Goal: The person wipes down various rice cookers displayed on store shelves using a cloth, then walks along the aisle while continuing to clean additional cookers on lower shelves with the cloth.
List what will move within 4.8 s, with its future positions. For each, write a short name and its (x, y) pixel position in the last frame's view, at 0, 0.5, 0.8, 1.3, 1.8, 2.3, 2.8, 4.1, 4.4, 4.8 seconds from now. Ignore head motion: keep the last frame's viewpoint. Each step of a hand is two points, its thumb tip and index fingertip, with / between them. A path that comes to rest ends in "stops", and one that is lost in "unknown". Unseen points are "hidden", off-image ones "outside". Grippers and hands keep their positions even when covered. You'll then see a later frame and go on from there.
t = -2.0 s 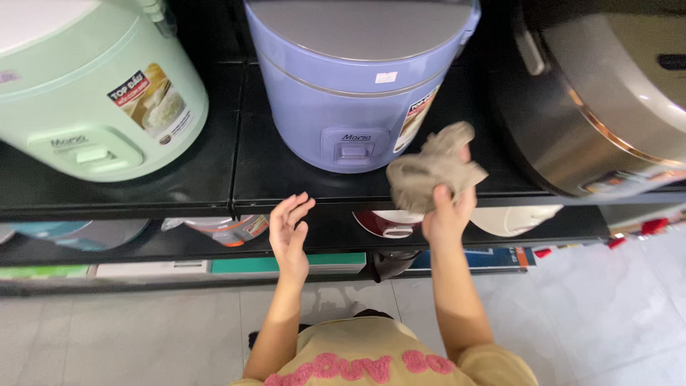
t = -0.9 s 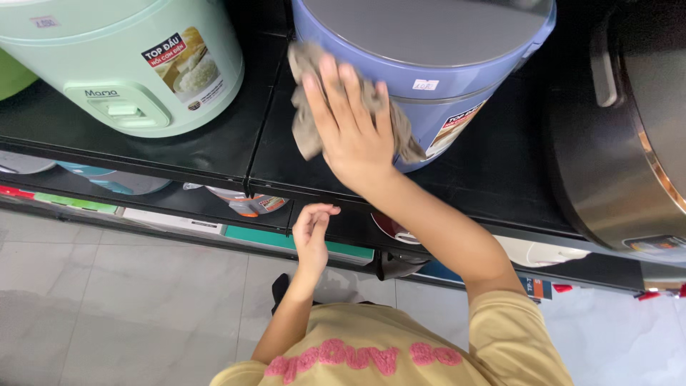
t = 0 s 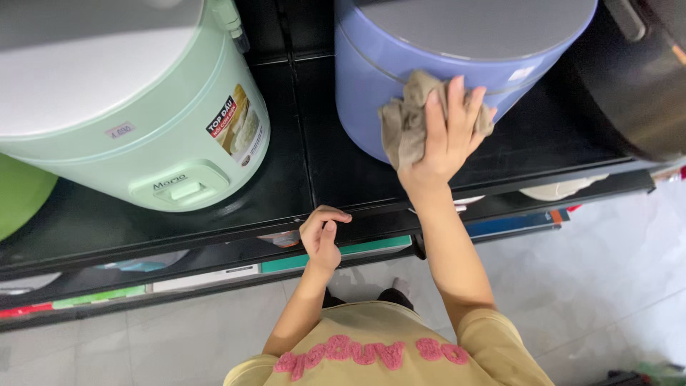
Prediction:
gray-beige cleaning cloth: (423, 118) (385, 166) (419, 108) (357, 152) (399, 84) (347, 151) (408, 89) (378, 148) (419, 175) (475, 189)
left hand: (332, 220)/(344, 218) (315, 235)/(339, 228) (312, 238)/(337, 230) (290, 233)/(324, 227) (272, 240)/(314, 228) (286, 229)/(316, 222) (347, 236)/(358, 240) (339, 228)/(348, 234) (347, 240)/(350, 238) (342, 228)/(346, 229)
right hand: (398, 119)/(429, 91) (377, 170)/(364, 145) (395, 111)/(411, 81) (345, 152)/(337, 123) (361, 74)/(357, 41) (326, 151)/(325, 135) (402, 103)/(396, 75) (378, 151)/(375, 142) (416, 182)/(418, 176) (472, 193)/(476, 185)

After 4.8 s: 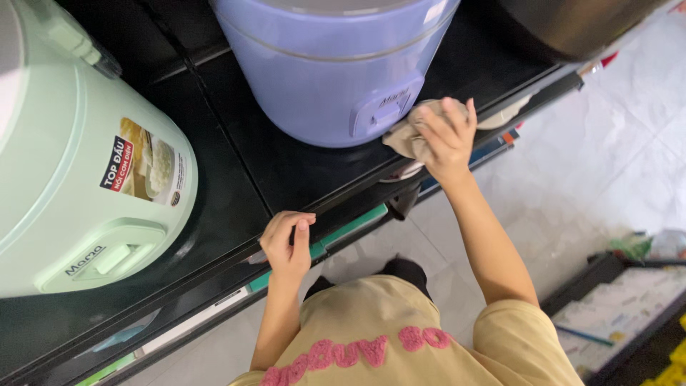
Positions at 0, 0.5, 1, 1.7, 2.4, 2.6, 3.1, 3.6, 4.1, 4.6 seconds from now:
gray-beige cleaning cloth: (420, 131) (377, 134) (390, 105) (403, 33) (418, 27) (429, 29) (368, 168) (258, 200) (231, 63) (345, 103)
left hand: (304, 217)/(309, 216) (350, 200)/(352, 198) (381, 178)/(382, 178) (376, 183)/(376, 182) (386, 194)/(387, 194) (380, 199)/(382, 199) (348, 201)/(323, 180) (244, 195)/(229, 169) (221, 65)/(228, 47) (356, 114)/(322, 97)
right hand: (419, 136)/(419, 127) (378, 141)/(374, 124) (389, 110)/(380, 92) (398, 48)/outside outside (428, 7)/outside (365, 155)/(361, 143) (295, 208)/(256, 156) outside outside

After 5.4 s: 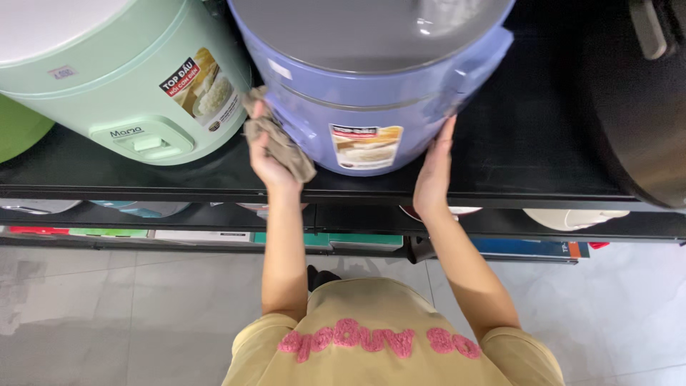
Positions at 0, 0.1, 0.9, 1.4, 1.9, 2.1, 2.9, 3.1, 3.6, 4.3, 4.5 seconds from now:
gray-beige cleaning cloth: (279, 142) (268, 142) (337, 240) (355, 146) (470, 139) (425, 137) (443, 146) (487, 85) (412, 158) (436, 147) (391, 173)
lavender rice cooker with gray lid: (362, 69) (357, 72) (340, 75) stops
left hand: (265, 138)/(261, 102) (255, 146)/(251, 113) (313, 266)/(319, 222) (310, 244)/(283, 209) (367, 226)/(348, 192) (376, 222)/(356, 191) (381, 221)/(383, 204) (379, 220)/(381, 207) (352, 200)/(338, 184) (344, 201)/(333, 189) (345, 209)/(337, 197)
right hand: (450, 137)/(452, 110) (426, 155)/(448, 126) (349, 233)/(351, 206) (319, 181)/(345, 155) (452, 147)/(473, 129) (418, 147)/(435, 131) (454, 141)/(462, 134) (519, 70)/(528, 51) (416, 159)/(440, 137) (468, 129)/(490, 108) (407, 170)/(433, 148)

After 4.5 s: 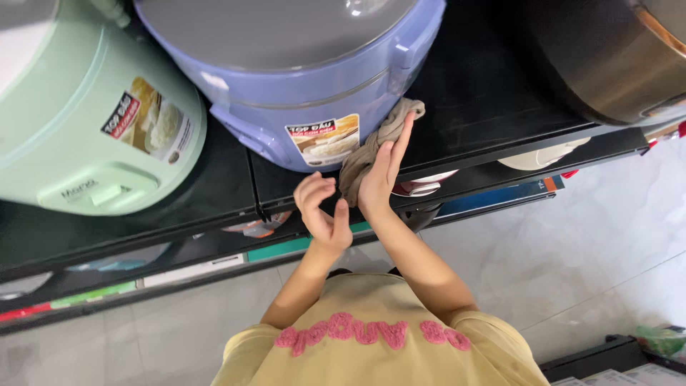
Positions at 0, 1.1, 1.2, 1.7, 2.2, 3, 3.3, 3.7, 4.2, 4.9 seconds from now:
gray-beige cleaning cloth: (375, 148) (468, 65) (469, 75) (355, 154) (299, 165) (291, 190) (316, 164) (353, 200) (371, 172) (371, 178)
lavender rice cooker with gray lid: (298, 64) (410, 56) (414, 57) (148, 147) (148, 147) (148, 147) (148, 147) (148, 147) (148, 147) (257, 136)
left hand: (341, 197)/(329, 188) (299, 150)/(273, 133) (274, 140)/(267, 120) (180, 124)/(186, 115) (242, 214)/(217, 208) (220, 228)/(186, 224) (222, 252)/(183, 255) (194, 242)/(169, 227) (223, 200)/(233, 172) (249, 186)/(240, 168)
right hand: (390, 140)/(409, 111) outside (483, 7)/(448, 1) (323, 178)/(334, 154) (290, 170)/(322, 133) (281, 197)/(308, 155) (307, 169)/(323, 112) (373, 171)/(377, 141) (366, 152)/(373, 80) (345, 204)/(361, 157)

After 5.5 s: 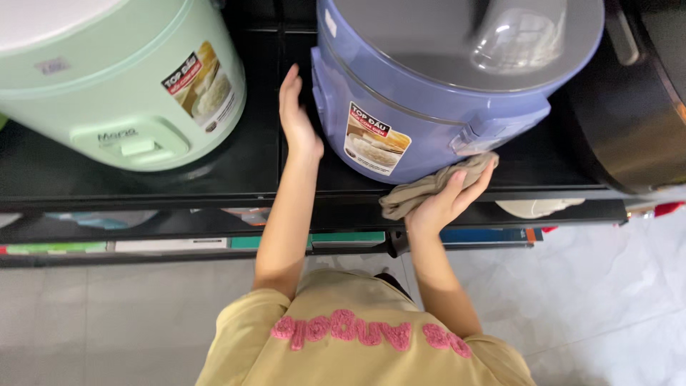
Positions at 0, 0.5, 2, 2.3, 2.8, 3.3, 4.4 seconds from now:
gray-beige cleaning cloth: (434, 187) (432, 187) (333, 224) (356, 200) (349, 172) (273, 167) (203, 204)
lavender rice cooker with gray lid: (445, 75) (424, 77) (354, 65) stops
left hand: (295, 84)/(299, 66) (284, 105)/(306, 88) (308, 229)/(304, 186) (352, 249)/(325, 213) (282, 194)/(278, 164) (243, 193)/(233, 190) (174, 203)/(167, 191)
right hand: (456, 171)/(487, 156) (472, 156)/(491, 134) (340, 212)/(348, 190) (382, 187)/(366, 172) (358, 171)/(400, 144) (247, 127)/(235, 100) (233, 174)/(240, 173)

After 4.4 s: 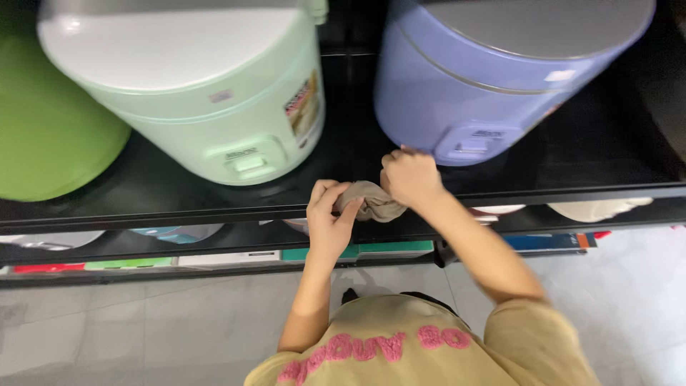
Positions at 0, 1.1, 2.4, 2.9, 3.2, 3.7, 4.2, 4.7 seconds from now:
gray-beige cleaning cloth: (372, 200) (630, 282) (664, 174) outside outside outside outside (623, 129)
left hand: (361, 199)/(354, 187) (577, 259)/(577, 249) (631, 215)/(627, 210) (638, 192)/(629, 176) (628, 211)/(644, 188) (624, 205)/(629, 195) (607, 206)/(610, 197) (611, 207)/(612, 197)
right hand: (388, 172)/(393, 171) (667, 285)/(590, 240) (655, 186)/(655, 172) outside (649, 192)/(668, 167) outside (662, 189)/(659, 183) (602, 136)/(612, 122)

